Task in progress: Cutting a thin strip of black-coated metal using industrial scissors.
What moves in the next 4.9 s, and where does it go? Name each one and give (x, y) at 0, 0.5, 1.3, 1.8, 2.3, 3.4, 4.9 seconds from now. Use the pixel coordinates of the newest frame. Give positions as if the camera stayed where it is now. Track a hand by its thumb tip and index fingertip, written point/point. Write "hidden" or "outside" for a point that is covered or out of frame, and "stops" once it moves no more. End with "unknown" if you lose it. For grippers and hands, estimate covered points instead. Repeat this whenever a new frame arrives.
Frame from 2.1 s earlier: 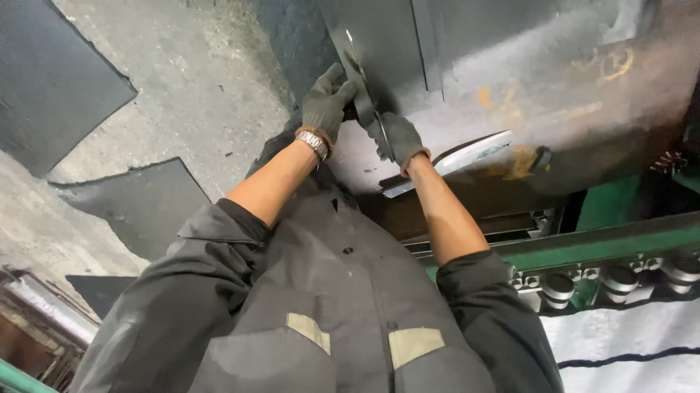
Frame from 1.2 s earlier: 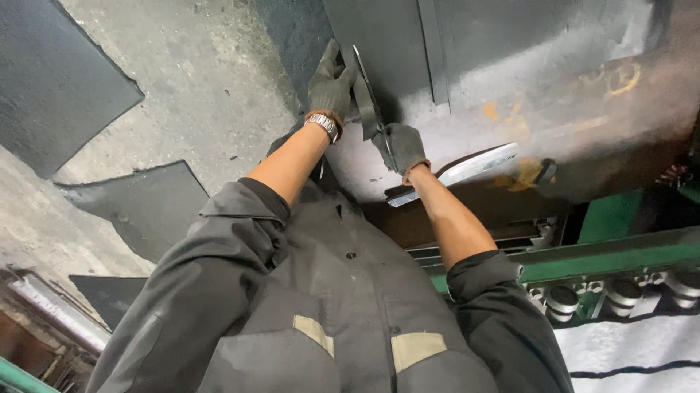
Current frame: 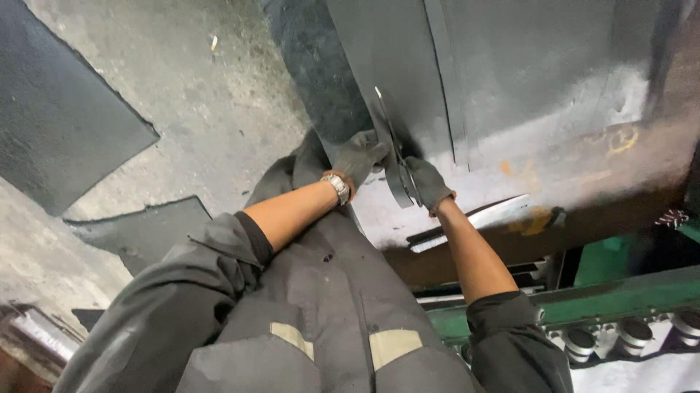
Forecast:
large metal scissors: (396, 147) (393, 146) (385, 155) (385, 156) (384, 158) (385, 139) (375, 140)
thin black strip: (392, 169) (392, 174) (388, 175) (384, 173) (379, 168) (384, 152) (368, 147)
left hand: (386, 144)/(385, 138) (387, 149)/(386, 151) (374, 136)/(373, 137) (369, 122)/(368, 124) (364, 117)/(364, 121) (376, 129)/(379, 139) (352, 93)/(355, 96)
right hand: (401, 167)/(398, 167) (402, 165)/(395, 168) (394, 170)/(383, 175) (391, 178)/(392, 180) (385, 179)/(395, 185) (395, 159)/(391, 170) (380, 162)/(389, 164)

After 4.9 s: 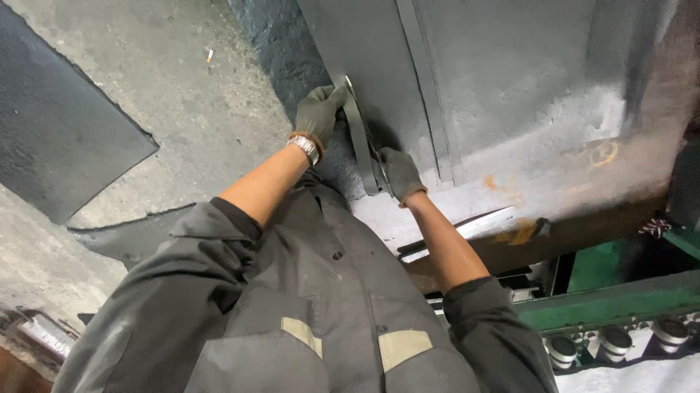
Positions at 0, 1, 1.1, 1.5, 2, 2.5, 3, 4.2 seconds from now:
large metal scissors: (367, 135) (366, 117) (366, 118) (367, 116) (360, 91) (362, 101) (370, 107) (376, 140)
thin black strip: (360, 142) (359, 137) (358, 136) (355, 135) (349, 129) (353, 126) (362, 122) (369, 140)
left hand: (343, 87)/(346, 91) (336, 63)/(332, 63) (336, 61)/(335, 64) (337, 60)/(338, 62) (339, 70)/(344, 76) (348, 79)/(350, 87) (355, 79)/(349, 95) (345, 52)/(335, 60)
right hand: (372, 158)/(381, 160) (370, 136)/(375, 140) (368, 136)/(375, 141) (371, 138)/(372, 146) (358, 117)/(363, 130) (364, 122)/(364, 136) (372, 129)/(368, 139) (375, 165)/(375, 167)

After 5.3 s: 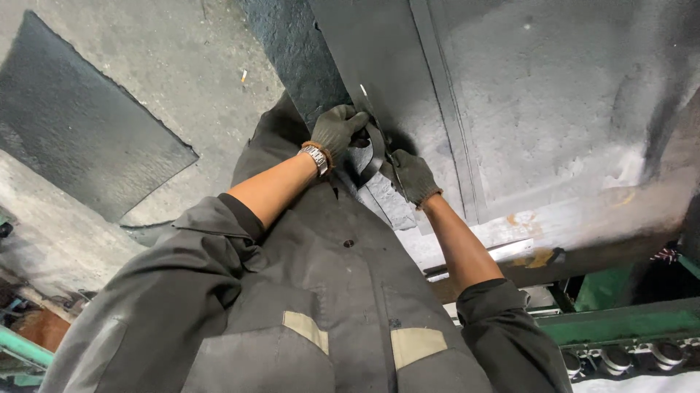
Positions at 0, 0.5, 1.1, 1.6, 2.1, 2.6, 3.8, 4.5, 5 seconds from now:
large metal scissors: (384, 144) (383, 139) (379, 115) (376, 115) (373, 115) (369, 91) (369, 114) (372, 110) (392, 131)
thin black strip: (376, 151) (373, 147) (373, 139) (371, 138) (369, 138) (365, 135) (357, 131) (366, 141) (388, 158)
left hand: (366, 114)/(365, 118) (366, 113)/(364, 117) (366, 96)/(370, 105) (357, 83)/(359, 88) (346, 64)/(349, 70) (353, 71)/(359, 81) (339, 57)/(340, 59) (344, 62)/(346, 66) (371, 92)/(353, 97)
right hand: (377, 163)/(392, 168) (383, 163)/(394, 168) (378, 141)/(388, 147) (380, 136)/(385, 143) (378, 147)/(388, 144) (375, 111)/(376, 126) (362, 132)/(379, 141) (372, 132)/(382, 142) (389, 154)/(395, 158)

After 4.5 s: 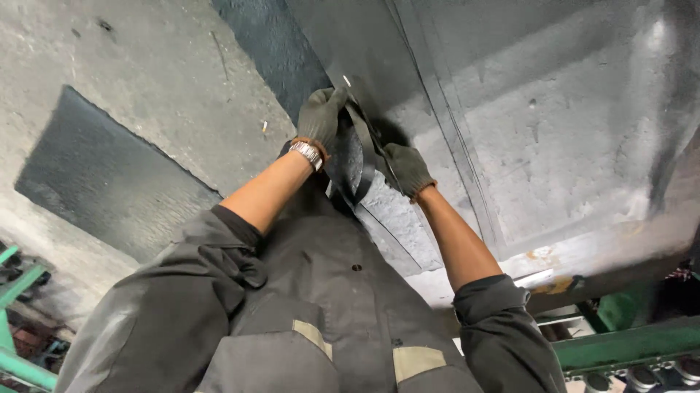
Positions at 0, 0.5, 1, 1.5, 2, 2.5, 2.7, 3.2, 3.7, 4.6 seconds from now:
large metal scissors: (372, 133) (397, 153) (388, 153) (380, 150) (380, 140) (372, 138) (373, 137) (368, 132) (353, 113) (343, 99)
thin black strip: (367, 162) (388, 177) (377, 180) (373, 179) (374, 178) (374, 174) (375, 172) (369, 173) (369, 173) (364, 167)
left hand: (343, 91)/(346, 94) (369, 116)/(352, 121) (356, 118)/(349, 119) (352, 115)/(348, 115) (362, 114)/(361, 128) (349, 97)/(347, 107) (343, 88)/(341, 93) (344, 91)/(343, 96) (333, 79)/(330, 81) (323, 64)/(326, 69)
right hand: (373, 153)/(383, 163) (390, 174)/(396, 177) (382, 170)/(392, 179) (379, 168)/(391, 175) (375, 153)/(388, 164) (375, 152)/(387, 160) (380, 154)/(388, 158) (372, 148)/(383, 154) (370, 131)/(375, 135) (363, 120)/(368, 130)

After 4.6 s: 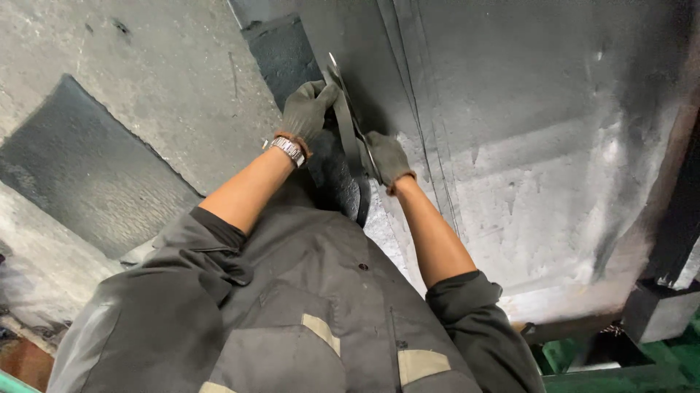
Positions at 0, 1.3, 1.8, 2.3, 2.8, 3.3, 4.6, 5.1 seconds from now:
large metal scissors: (355, 122) (342, 91) (335, 87) (351, 95) (376, 164) (376, 164) (376, 164) (332, 182)
thin black strip: (362, 186) (369, 183) (367, 181) (374, 192) (382, 260) (391, 233) (473, 269) (473, 269)
left hand: (333, 84)/(335, 88) (322, 58)/(326, 60) (309, 33)/(307, 33) (299, 31)/(304, 30) (359, 137)/(368, 132) outside (306, 96)/(306, 63) (280, 118)/(294, 94)
right hand: (363, 140)/(366, 150) (351, 114)/(358, 118) (342, 106)/(349, 108) (350, 112)/(365, 115) (353, 186)/(348, 180) (404, 260)/(399, 252) (392, 256)/(388, 254) (397, 251)/(384, 246)

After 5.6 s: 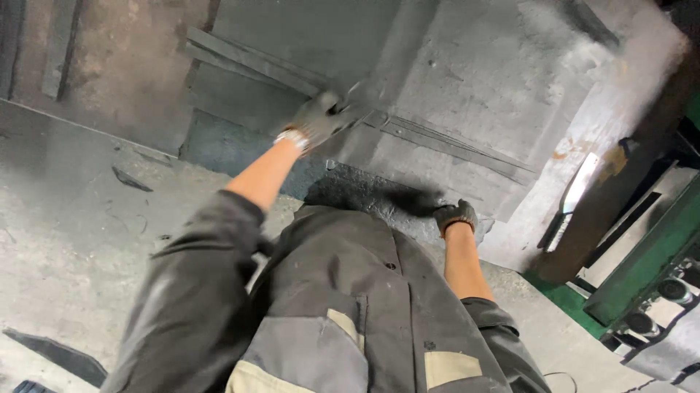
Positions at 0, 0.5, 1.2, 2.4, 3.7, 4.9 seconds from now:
large metal scissors: (355, 106) (391, 60) stops
thin black strip: (366, 117) (366, 117) (366, 117) (366, 117) (366, 117) (364, 204)
large black sheet: (394, 74) (394, 74) (390, 78) (413, 87) (390, 108) (372, 146)
left hand: (358, 116)/(343, 118) (359, 99)/(363, 102) (257, 87)/(262, 93) (206, 55)/(221, 69) (229, 132)/(231, 142) (255, 141)/(260, 124)
right hand: (461, 196)/(447, 205) (460, 198)/(446, 206) (460, 195)/(443, 201) (565, 201)/(549, 195) (465, 208)/(458, 205) (434, 231)/(449, 217)

